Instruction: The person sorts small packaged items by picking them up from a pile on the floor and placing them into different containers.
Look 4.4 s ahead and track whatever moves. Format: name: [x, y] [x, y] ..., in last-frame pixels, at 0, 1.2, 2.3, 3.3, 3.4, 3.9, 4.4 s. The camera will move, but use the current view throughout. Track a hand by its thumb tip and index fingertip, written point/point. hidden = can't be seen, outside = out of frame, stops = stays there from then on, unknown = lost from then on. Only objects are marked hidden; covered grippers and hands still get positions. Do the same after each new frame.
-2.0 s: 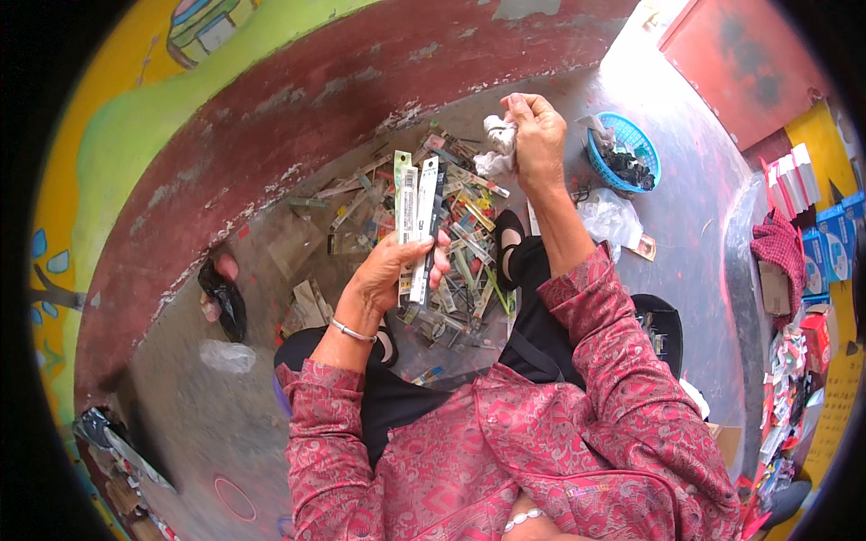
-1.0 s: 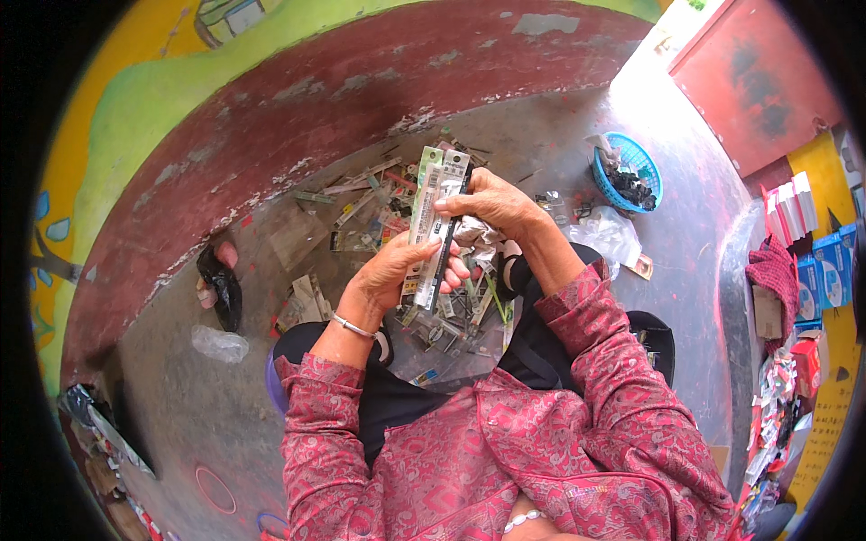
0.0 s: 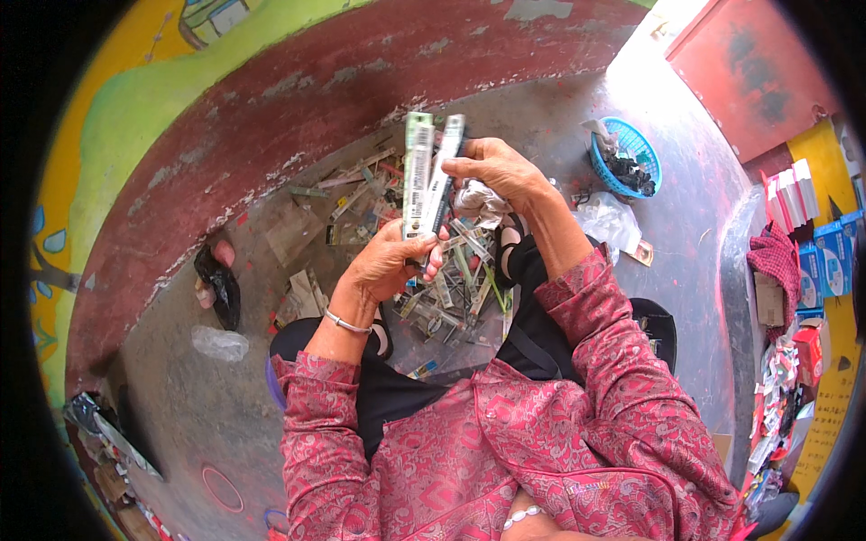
bundle of slim packaged cosmetic pencils: [429, 189] [423, 187] [416, 181] [423, 190] [427, 193] [430, 207] [438, 204]
crumpled white cloth: [480, 203] [456, 183] [468, 206] [472, 215] [473, 217] [477, 226] [472, 230]
left hand: [435, 236]/[444, 235] [438, 222]/[449, 222] [428, 222]/[442, 221] [428, 220]/[451, 229] [432, 224]/[456, 234] [423, 252]/[458, 276] [439, 230]/[457, 235]
right hand: [445, 170]/[443, 170] [456, 151]/[459, 152] [440, 157]/[443, 180] [434, 172]/[436, 188] [431, 173]/[438, 191] [429, 191]/[408, 183] [430, 198]/[430, 199]

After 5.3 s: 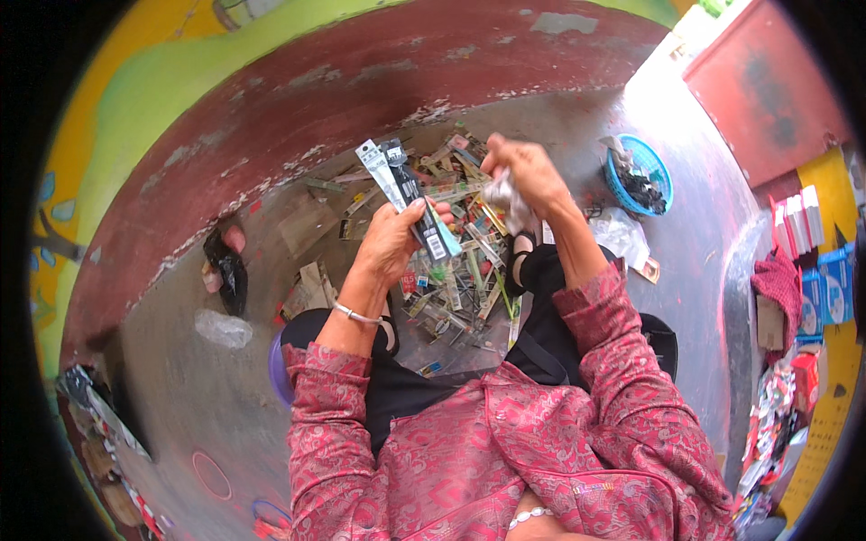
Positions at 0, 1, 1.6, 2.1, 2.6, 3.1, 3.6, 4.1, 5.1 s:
bundle of slim packaged cosmetic pencils: [407, 199] [396, 207] [382, 192] [396, 179] [399, 180] [392, 186] [388, 192] [371, 183] [406, 195]
crumpled white cloth: [509, 199] [493, 195] [488, 238] [480, 241] [473, 244] [474, 246] [475, 241] [520, 173] [481, 258]
left hand: [422, 199]/[434, 201] [386, 167]/[406, 171] [351, 153]/[372, 144] [403, 172]/[405, 160] [395, 199]/[410, 149] [397, 172]/[408, 154] [399, 170]/[414, 160] [370, 159]/[381, 146] [420, 180]/[439, 167]
right hand: [491, 143]/[485, 168] [482, 150]/[479, 158] [459, 179]/[443, 205] [437, 208]/[446, 200] [446, 196]/[441, 211] [444, 192]/[447, 214] [450, 189]/[452, 203] [521, 124]/[519, 136] [436, 244]/[453, 257]

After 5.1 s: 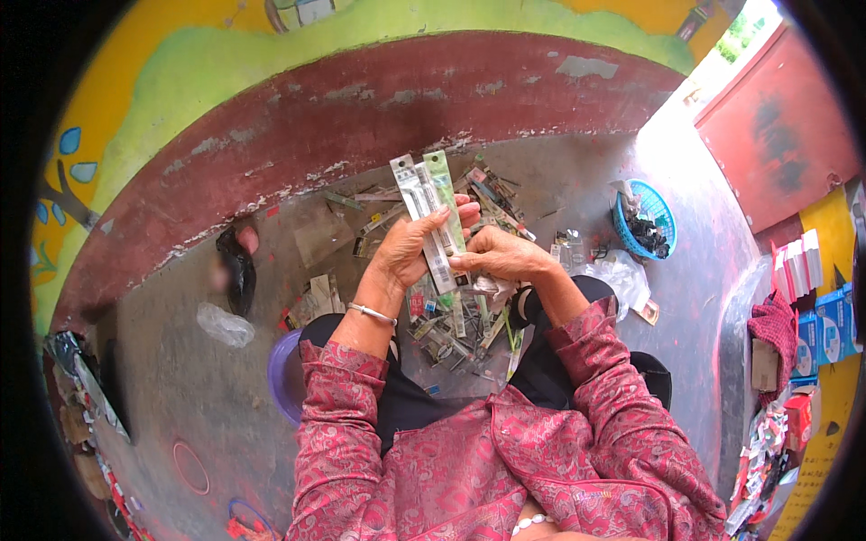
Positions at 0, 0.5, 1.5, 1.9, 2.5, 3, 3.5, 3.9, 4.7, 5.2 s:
bundle of slim packaged cosmetic pencils: [432, 219] [437, 211] [433, 208] [441, 202] [447, 200] [474, 189] [457, 187] [414, 179] [460, 172] [409, 183]
crumpled white cloth: [495, 285] [486, 282] [519, 260] [498, 276] [504, 272] [509, 269] [518, 233] [457, 260] [470, 272] [482, 272]
left hand: [449, 207]/[464, 197] [454, 213]/[473, 196] [450, 198]/[459, 198] [457, 189]/[468, 201] [453, 185]/[471, 171] [486, 174]/[509, 161] [468, 178]/[477, 173] [412, 154]/[431, 147] [465, 167]/[486, 170] [434, 181]/[436, 169]
right hand: [455, 268]/[468, 282] [454, 255]/[455, 268] [489, 203]/[481, 244] [458, 242]/[464, 260] [472, 233]/[488, 244] [474, 229]/[481, 252] [515, 178]/[510, 200] [454, 228]/[466, 234] [467, 233]/[468, 242] [471, 215]/[475, 224]

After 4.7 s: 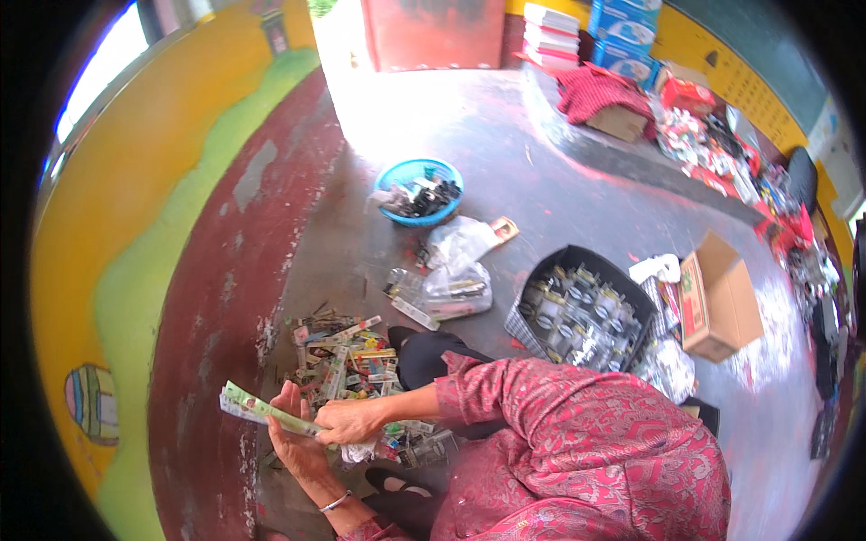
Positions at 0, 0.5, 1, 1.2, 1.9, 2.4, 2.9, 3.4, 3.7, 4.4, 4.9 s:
bundle of slim packaged cosmetic pencils: [273, 413] [269, 448] [292, 418] [279, 360] [459, 256] [453, 305] stops
crumpled white cloth: [357, 450] [357, 452] [321, 329] [373, 369] [511, 266] [500, 276] [491, 284] [515, 345] [492, 266] [326, 489] [286, 516]
left hand: [268, 416]/[277, 395] [274, 437]/[265, 424] [296, 408]/[297, 400] [291, 344]/[300, 328] [373, 297]/[377, 289] [349, 392]/[359, 389] [361, 404]/[369, 399] [338, 454]/[335, 437] [323, 494]/[310, 472] [327, 496]/[312, 473] [296, 519]/[273, 509]
right hand: [323, 442]/[333, 435] [305, 445]/[317, 432] [290, 289]/[307, 303] [334, 381]/[333, 364] [476, 266]/[480, 262] [477, 289]/[473, 290] [475, 280]/[477, 277] [512, 328]/[507, 328] [491, 249]/[482, 250] [285, 325]/[280, 340] [524, 293]/[519, 288]

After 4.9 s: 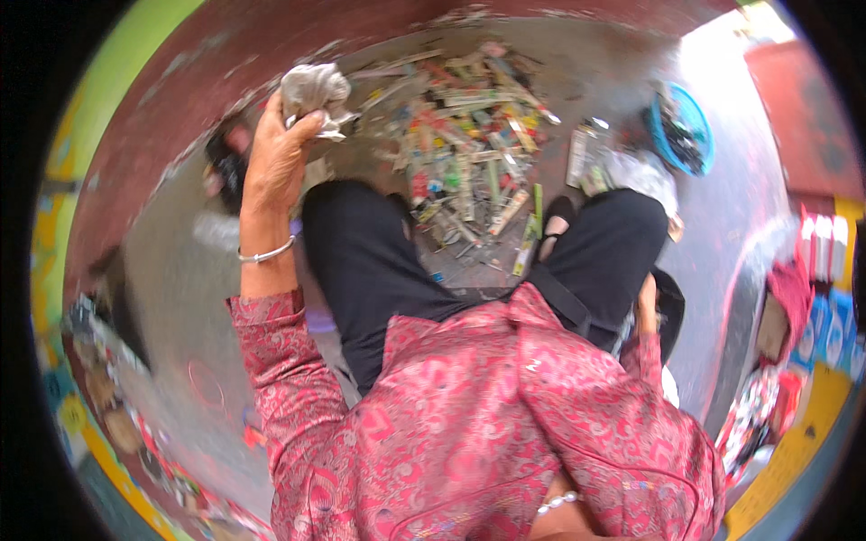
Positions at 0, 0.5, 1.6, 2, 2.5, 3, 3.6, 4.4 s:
crumpled white cloth: [317, 97] [336, 97] hidden hidden hidden hidden hidden hidden
left hand: [324, 110]/[316, 79] [311, 74]/[337, 83] [397, 160]/[402, 122] [407, 116]/[414, 100] [414, 123]/[421, 104] [412, 130]/[417, 107] [392, 143]/[405, 120] [422, 146]/[439, 140]
right hand: [637, 271]/[637, 264] [611, 280]/[616, 272] [592, 295]/[595, 291] [603, 293]/[613, 287] [556, 294]/[561, 286] [576, 258]/[574, 272] [559, 232]/[567, 250] [556, 234]/[564, 250]

